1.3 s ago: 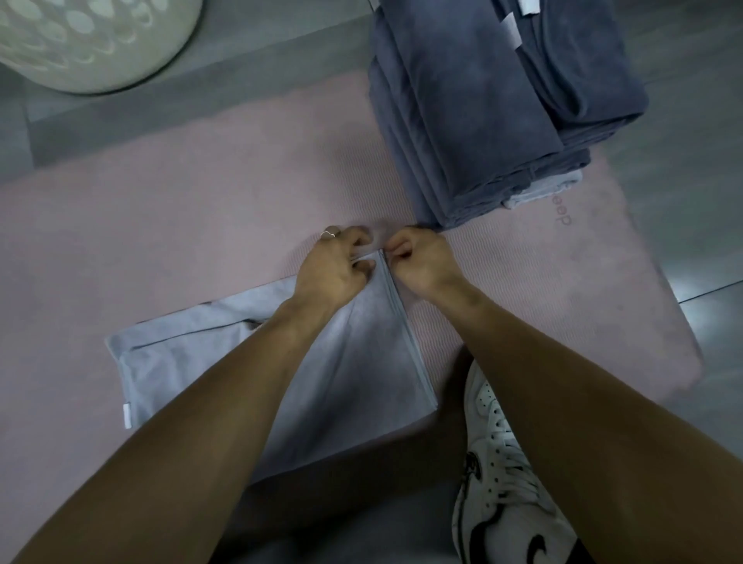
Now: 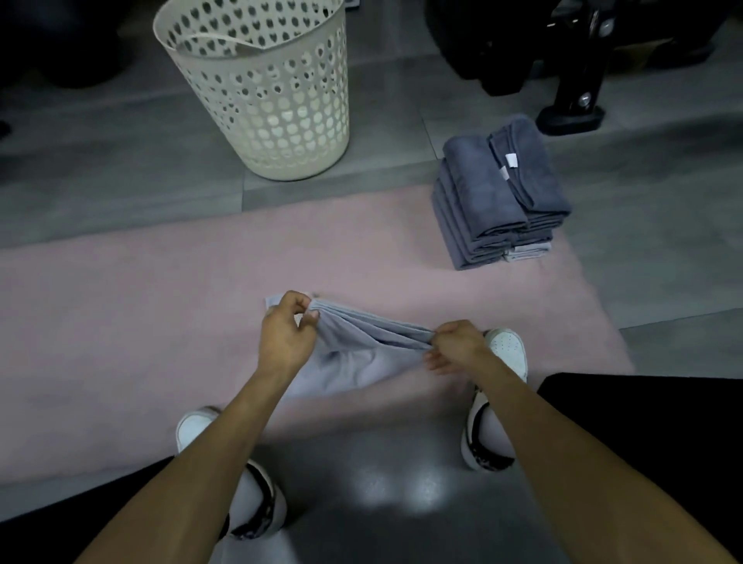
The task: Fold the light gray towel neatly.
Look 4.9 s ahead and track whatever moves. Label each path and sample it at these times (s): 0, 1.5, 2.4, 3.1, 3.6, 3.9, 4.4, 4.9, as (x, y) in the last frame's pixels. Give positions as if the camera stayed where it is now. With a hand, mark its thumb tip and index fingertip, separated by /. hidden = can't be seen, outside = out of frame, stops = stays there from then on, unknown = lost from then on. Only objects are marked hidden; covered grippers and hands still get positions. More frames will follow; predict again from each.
light gray towel: (348, 349) (354, 278) (323, 235) (340, 290) (345, 248) (331, 159) (366, 375) (368, 388)
left hand: (311, 311)/(311, 309) (274, 255)/(267, 231) (227, 186)/(220, 205) (232, 198)/(207, 221) (264, 165)/(254, 183) (253, 154)/(252, 162) (305, 400)/(303, 401) (317, 405)/(315, 404)
right hand: (435, 342)/(429, 346) (432, 199)/(436, 198) (393, 158)/(381, 151) (398, 175)/(426, 169) (408, 161)/(410, 172) (408, 141)/(402, 144) (439, 386)/(435, 384) (431, 394)/(433, 395)

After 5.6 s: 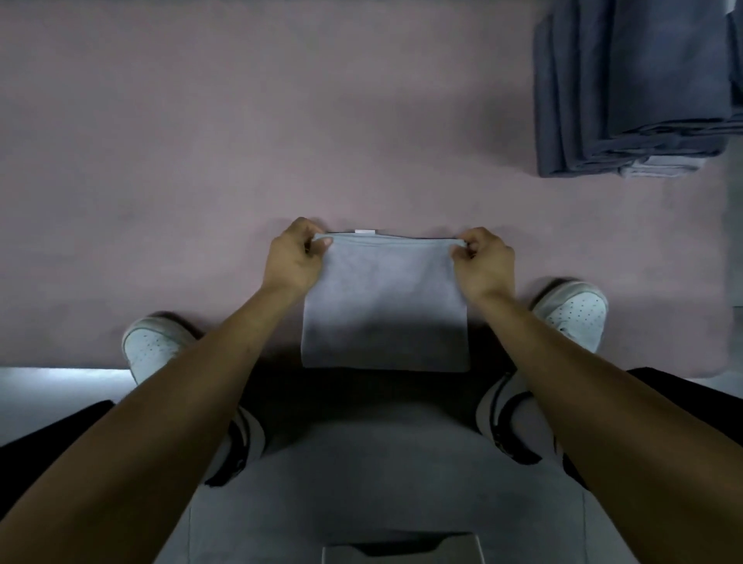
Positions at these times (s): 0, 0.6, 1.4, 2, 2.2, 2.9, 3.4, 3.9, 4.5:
light gray towel: (385, 302) (388, 296) (388, 299) (386, 301) (384, 302) (378, 335) (390, 306) (405, 301) (384, 300)
left hand: (325, 238)/(323, 240) (392, 303)/(380, 265) (373, 311)/(361, 264) (334, 375)/(345, 338) (316, 365)/(343, 335) (312, 396)/(326, 360) (334, 280)/(323, 260) (375, 287)/(374, 253) (363, 296)/(383, 248)
right hand: (460, 245)/(457, 241) (409, 299)/(407, 268) (405, 311)/(418, 267) (424, 396)/(417, 349) (417, 388)/(418, 334) (433, 390)/(417, 361) (451, 296)/(466, 296) (450, 288)/(474, 281) (410, 296)/(420, 276)

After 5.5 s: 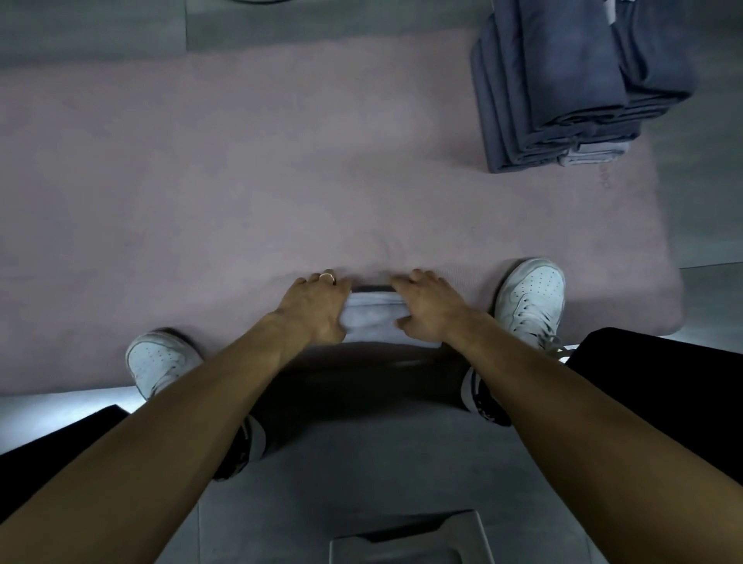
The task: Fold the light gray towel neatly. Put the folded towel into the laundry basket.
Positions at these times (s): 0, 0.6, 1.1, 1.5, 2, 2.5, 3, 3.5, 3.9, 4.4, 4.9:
light gray towel: (374, 316) (413, 235) (581, 120) (595, 30) (611, 14) (593, 11) outside (568, 21) outside stops
left hand: (342, 326)/(347, 286) (379, 257)/(287, 218) (600, 71)/(527, 45) outside outside outside outside (571, 7)/outside outside outside outside
right hand: (395, 319)/(391, 284) (481, 272)/(472, 234) (694, 182)/(678, 160) (735, 51)/(724, 71) (664, 43)/(662, 44) (607, 76)/(630, 29) (627, 53)/(625, 26) (589, 124)/(593, 60) outside outside outside

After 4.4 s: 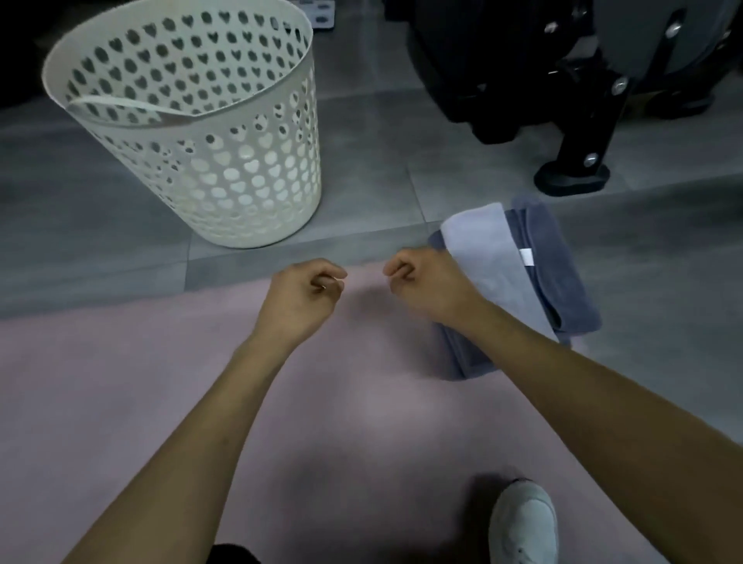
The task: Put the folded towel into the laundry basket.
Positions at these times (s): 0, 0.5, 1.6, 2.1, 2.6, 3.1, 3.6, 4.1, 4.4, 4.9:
light gray towel: (497, 270) (497, 270) (497, 270) (497, 270) (499, 282) (504, 276) (495, 276) (503, 122) (334, 7) (267, 152)
white perforated laundry basket: (203, 122) (203, 122) (273, 149) (274, 142) stops
dark gray folded towel: (555, 267) (555, 267) (555, 267) (555, 267) (555, 267) (549, 269) (543, 274) (580, 164) (475, 23) (339, 110)
left hand: (334, 284)/(348, 281) (238, 174)/(256, 165) (229, 163)/(247, 162) (331, 192)/(347, 180) (498, 271)/(453, 267) (497, 258)/(470, 256) (496, 258)/(470, 248) (499, 96)/(480, 67) outside (264, 122)/(250, 133)
right hand: (397, 278)/(386, 275) (328, 146)/(316, 148) (334, 158)/(329, 156) (458, 238)/(452, 230) (581, 264)/(564, 262) (572, 273)/(571, 264) (544, 271)/(551, 257) (592, 168)/(599, 148) (492, 15)/outside (331, 70)/(347, 79)

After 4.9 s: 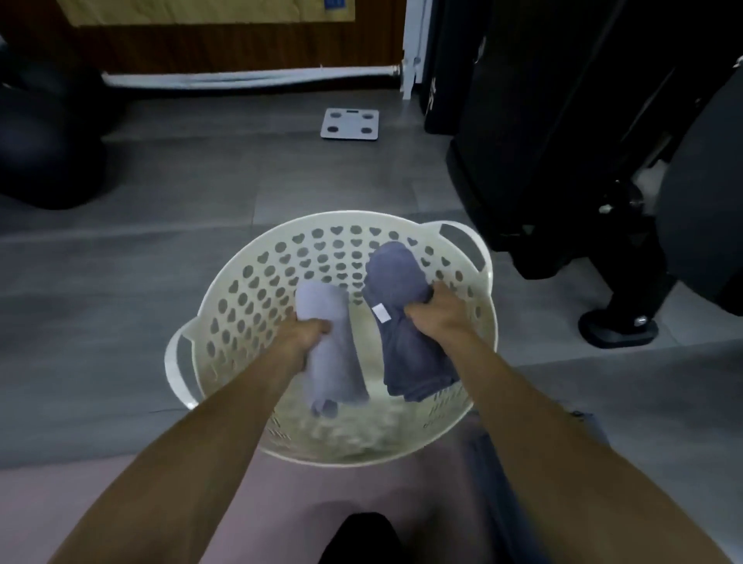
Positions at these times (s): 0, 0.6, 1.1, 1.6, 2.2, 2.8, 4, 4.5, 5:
light gray towel: (331, 345) (323, 371) (322, 374) (335, 369) stops
dark gray folded towel: (409, 322) (394, 352) (367, 354) (376, 359) stops
dark gray folded towel: (541, 530) (541, 530) (541, 530) (541, 530) (541, 530) (540, 513) (604, 506) (402, 433) (307, 346)
dark gray folded towel: (590, 489) (590, 489) (590, 489) (590, 489) (590, 489) (570, 478) (648, 473) (529, 374) (407, 326)
left hand: (332, 320)/(313, 317) (336, 392)/(335, 342) (326, 394)/(329, 345) (361, 347)/(367, 344) (555, 483)/(573, 478) (546, 492)/(509, 485) (610, 484)/(579, 453) (395, 389)/(371, 339) (321, 327)/(308, 321)
right hand: (406, 292)/(417, 288) (396, 345)/(408, 339) (375, 367)/(379, 363) (417, 335)/(415, 328) (607, 480)/(615, 479) (629, 497)/(624, 490) (701, 506)/(720, 498) (553, 398)/(574, 373) (401, 310)/(412, 303)

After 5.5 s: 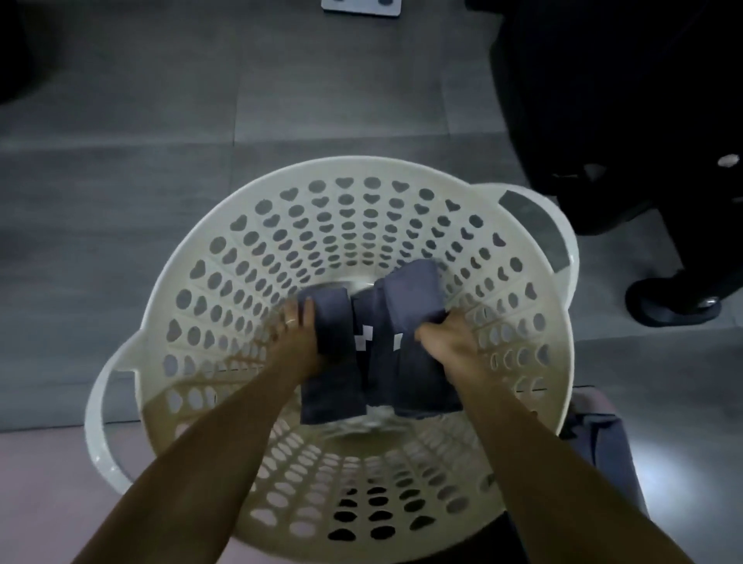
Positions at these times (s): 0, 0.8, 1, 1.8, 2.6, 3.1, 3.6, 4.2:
dark gray folded towel: (331, 355) (326, 349) (327, 348) (359, 379) stops
dark gray folded towel: (418, 337) (382, 338) (381, 337) (421, 372) stops
dark gray folded towel: outside outside outside outside (567, 536) (574, 520) (571, 521) outside
dark gray folded towel: (606, 456) (606, 456) (606, 456) (606, 456) (606, 456) (561, 453) (551, 447) (659, 422)
left hand: (323, 348)/(302, 307) (341, 385)/(333, 304) (342, 383)/(332, 301) (423, 411)/(459, 423) (575, 530)/(540, 506) (583, 503)/(558, 481) (587, 506)/(554, 476) outside
right hand: (423, 327)/(430, 327) (385, 363)/(388, 302) (383, 365)/(387, 299) (524, 439)/(514, 416) outside/(669, 558) (671, 522)/(668, 501) (635, 513)/(629, 508) outside

